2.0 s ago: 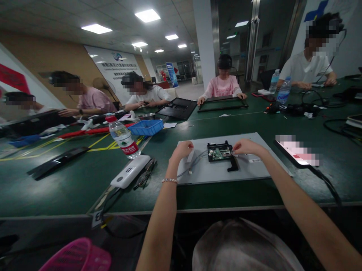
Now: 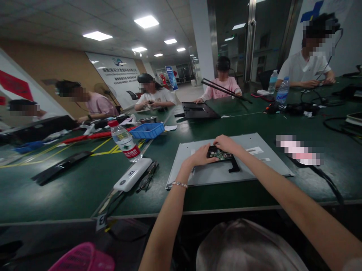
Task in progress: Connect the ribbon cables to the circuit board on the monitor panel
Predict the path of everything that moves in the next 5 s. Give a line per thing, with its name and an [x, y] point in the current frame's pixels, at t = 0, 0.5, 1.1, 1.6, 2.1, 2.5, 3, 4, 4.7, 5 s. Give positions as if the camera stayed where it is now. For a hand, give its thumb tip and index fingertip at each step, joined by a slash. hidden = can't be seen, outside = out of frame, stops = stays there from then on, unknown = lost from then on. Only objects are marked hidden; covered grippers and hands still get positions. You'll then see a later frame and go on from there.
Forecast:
small white ribbon tab: [212, 144] [234, 141] [233, 142] [222, 143] [212, 144] stops
left hand: [217, 160]/[212, 145] [217, 160]/[211, 145] [218, 160]/[210, 143] [218, 160]/[212, 143] [218, 160]/[212, 144] [218, 160]/[212, 144] [218, 160]/[212, 144] [229, 152]/[235, 151] [215, 148]/[220, 145] [189, 146]/[192, 142]
right hand: [216, 145]/[214, 146] [237, 141]/[235, 143] [235, 142]/[236, 144] [217, 143]/[217, 143] [217, 146]/[214, 145] [240, 147]/[239, 145] [240, 153]/[238, 152] [236, 153]/[235, 155] [236, 149]/[233, 148] [235, 144]/[232, 145]

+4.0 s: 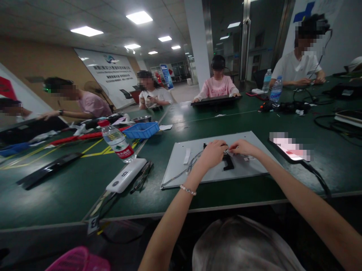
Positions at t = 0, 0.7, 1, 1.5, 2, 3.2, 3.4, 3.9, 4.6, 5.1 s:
long white ribbon strip: [187, 156] [187, 156] [187, 156] [185, 154] [191, 157] [190, 154] [191, 156] [196, 164] [184, 157] [181, 157]
short white ribbon piece: [230, 151] [230, 151] [229, 153] [229, 153] [228, 150] [232, 154] [232, 155] [235, 157] [245, 156] hidden
left hand: [223, 151]/[229, 149] [210, 147]/[215, 144] [184, 146]/[187, 141] [185, 146]/[187, 148] [189, 150]/[190, 149] [199, 167]/[196, 158] [200, 170]/[197, 160] [200, 172]/[199, 160] [184, 167]/[190, 166] [199, 167]/[199, 159]
right hand: [231, 152]/[230, 153] [230, 148]/[228, 147] [229, 143]/[226, 144] [230, 138]/[228, 140] [225, 141]/[222, 143] [230, 153]/[229, 145] [231, 155]/[230, 147] [239, 156]/[235, 152] [249, 156]/[245, 157] [214, 148]/[212, 144]

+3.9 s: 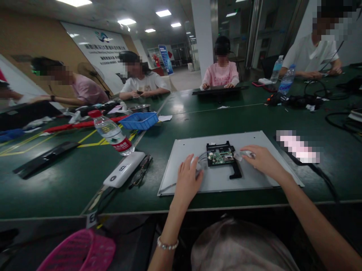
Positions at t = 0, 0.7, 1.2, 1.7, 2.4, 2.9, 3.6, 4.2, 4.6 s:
long white ribbon strip: [198, 166] [184, 157] [181, 158] stops
short white ribbon piece: [238, 157] [248, 156] hidden hidden hidden hidden [250, 156] stops
small white ribbon tab: [213, 144] [213, 144] [213, 144] [219, 143] [230, 141] [231, 139] [211, 145] stops
left hand: [201, 172]/[200, 159] [184, 166]/[190, 164] [200, 167]/[200, 157] [215, 173]/[211, 159] [216, 171]/[208, 146] [214, 171]/[208, 144] unknown
right hand: [243, 156]/[239, 152] [254, 157]/[249, 157] [217, 146]/[214, 141] [222, 138]/[221, 139] [234, 145]/[231, 143] [232, 140]/[231, 140] [214, 147]/[214, 149] [237, 144]/[232, 141] [252, 156]/[249, 152]

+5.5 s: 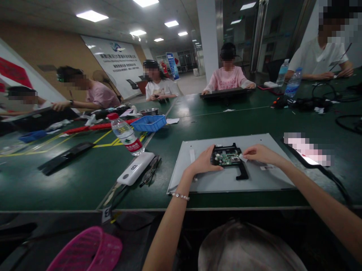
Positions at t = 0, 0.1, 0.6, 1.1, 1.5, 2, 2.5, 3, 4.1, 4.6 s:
long white ribbon strip: [192, 155] [192, 155] [192, 155] [192, 155] [193, 158] [197, 155] [201, 161] [203, 164] stops
left hand: [222, 170]/[216, 145] [222, 170]/[216, 145] [222, 170]/[216, 145] [219, 159]/[214, 139] [192, 153]/[193, 147] [194, 148]/[195, 149] [197, 150]/[197, 148] [203, 161]/[205, 158] [202, 160]/[205, 158] [200, 156]/[204, 157]
right hand: [244, 157]/[243, 159] [244, 158]/[243, 159] [243, 157]/[242, 157] [246, 152]/[243, 153] [246, 153]/[241, 154] [246, 155]/[241, 156] [234, 158]/[226, 154] [206, 186]/[201, 175] [209, 187]/[204, 178] [215, 182]/[210, 174]

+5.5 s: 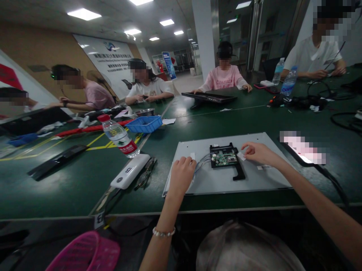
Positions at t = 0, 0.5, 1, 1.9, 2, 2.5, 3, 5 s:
small white ribbon tab: [215, 145] [215, 145] [215, 145] [215, 145] [215, 145] [215, 145] [215, 145] [239, 148]
left hand: [192, 168]/[195, 166] [196, 172]/[189, 159] [197, 180]/[188, 165] [193, 180]/[184, 161] [192, 180]/[183, 161] [192, 176]/[182, 159] [194, 176]/[185, 159] [222, 177]/[217, 162]
right hand: [246, 156]/[242, 151] [255, 170]/[252, 157] [259, 181]/[255, 166] [254, 180]/[250, 163] [253, 181]/[250, 163] [253, 170]/[252, 156] [252, 159]/[247, 159] [240, 147]/[238, 149]

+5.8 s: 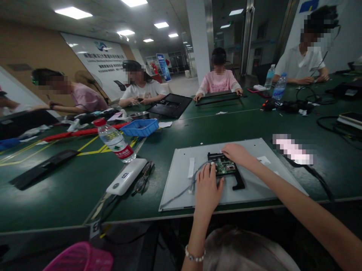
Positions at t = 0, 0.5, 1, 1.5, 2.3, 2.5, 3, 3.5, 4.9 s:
long white ribbon strip: [191, 167] [191, 167] [191, 167] [191, 167] [191, 167] [191, 168] [193, 167] [200, 175] [194, 165]
short white ribbon piece: hidden [245, 159] [246, 161] [238, 165] [240, 164] [240, 165] [240, 165] [240, 164] [247, 162]
left hand: [221, 179]/[216, 165] [221, 179]/[215, 165] [221, 179]/[216, 165] [221, 179]/[216, 165] [194, 166]/[196, 155] [188, 165]/[192, 155] [192, 158]/[194, 158] [198, 171]/[201, 166] [193, 176]/[195, 176]
right hand: [226, 152]/[225, 154] [243, 155]/[239, 152] [245, 161]/[242, 159] [239, 165]/[235, 163] [243, 163]/[238, 163] [244, 163]/[238, 163] [245, 164]/[239, 163] [245, 164]/[239, 163] [251, 162]/[247, 158]

